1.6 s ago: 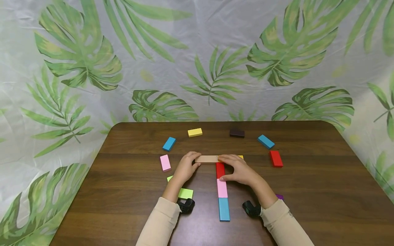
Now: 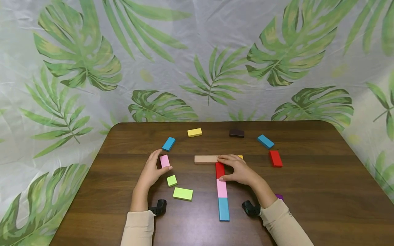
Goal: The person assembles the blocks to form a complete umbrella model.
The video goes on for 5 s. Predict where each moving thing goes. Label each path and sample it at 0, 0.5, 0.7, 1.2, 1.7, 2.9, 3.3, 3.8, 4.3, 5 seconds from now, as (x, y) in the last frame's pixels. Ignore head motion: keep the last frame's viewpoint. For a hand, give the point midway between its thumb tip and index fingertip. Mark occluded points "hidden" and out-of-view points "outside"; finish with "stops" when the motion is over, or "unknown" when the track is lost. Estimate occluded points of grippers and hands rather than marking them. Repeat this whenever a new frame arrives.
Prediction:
pink block: (165, 161) (165, 162) (165, 162) (173, 155) (190, 150) (194, 152) (190, 154) stops
left hand: (170, 158) (169, 162) (169, 161) (176, 155) (193, 150) (197, 151) (193, 153) (193, 155) unknown

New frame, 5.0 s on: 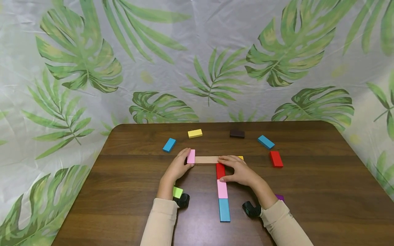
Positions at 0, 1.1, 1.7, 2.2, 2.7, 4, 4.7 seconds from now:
blue block: (169, 145) (169, 145) (169, 145) (170, 144) (179, 139) (198, 141) (198, 142)
left hand: (195, 156) (175, 144) (171, 147) (171, 146) (180, 142) (197, 142) (198, 143)

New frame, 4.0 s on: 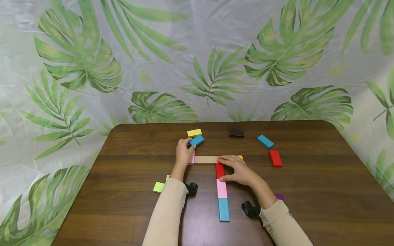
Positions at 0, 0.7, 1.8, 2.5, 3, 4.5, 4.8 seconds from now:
left hand: (197, 142) (197, 143) (194, 143) (191, 139) (190, 135) (193, 134) (193, 132)

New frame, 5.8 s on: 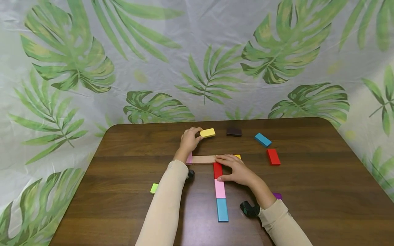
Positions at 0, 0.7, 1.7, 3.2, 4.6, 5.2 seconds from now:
left hand: (206, 133) (204, 135) (204, 133) (197, 134) (194, 146) (194, 147)

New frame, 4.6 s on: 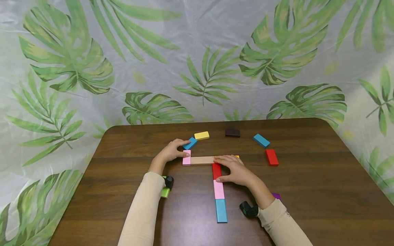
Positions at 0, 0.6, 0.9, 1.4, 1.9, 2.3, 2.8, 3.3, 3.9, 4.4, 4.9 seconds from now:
red block: (272, 157) (272, 157) (272, 157) (272, 157) (272, 157) (272, 157) (272, 157) (271, 158) (265, 156) (257, 153) (247, 150)
right hand: (217, 169) (217, 166) (222, 162) (242, 154) (258, 152) (269, 152) (273, 154) (272, 156) (266, 155) (257, 151) (248, 150)

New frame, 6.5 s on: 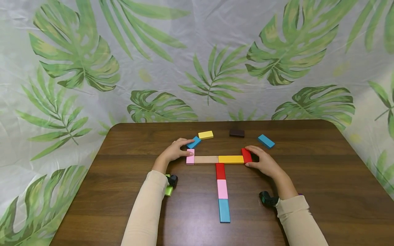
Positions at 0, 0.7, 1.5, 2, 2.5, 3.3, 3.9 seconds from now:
blue block: (267, 141) (267, 141) (267, 141) (267, 141) (266, 141) (266, 141) (259, 135)
right hand: (247, 155) (248, 152) (263, 140) (267, 140) (270, 142) (271, 141) (263, 136)

